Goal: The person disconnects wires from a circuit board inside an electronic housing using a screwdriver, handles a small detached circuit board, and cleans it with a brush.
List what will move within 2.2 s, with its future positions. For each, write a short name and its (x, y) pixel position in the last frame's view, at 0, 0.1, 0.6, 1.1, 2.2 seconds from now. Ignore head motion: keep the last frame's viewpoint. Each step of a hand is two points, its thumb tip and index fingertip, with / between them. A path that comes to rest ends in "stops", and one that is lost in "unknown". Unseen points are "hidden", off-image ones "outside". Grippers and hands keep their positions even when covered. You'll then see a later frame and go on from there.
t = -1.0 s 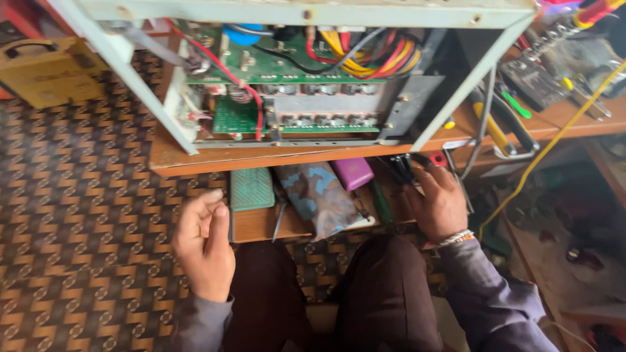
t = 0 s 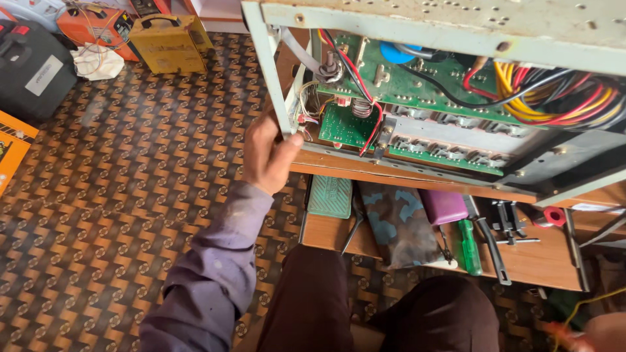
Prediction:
left hand: (298, 135)/(296, 117) (286, 121)/(292, 122) (279, 87)/(289, 100) (277, 90)/(295, 83) (298, 124)/(287, 105)
right hand: (589, 265)/(608, 253) (525, 287)/(533, 272) (340, 189)/(335, 157) (331, 175)/(330, 153) (334, 176)/(318, 162)

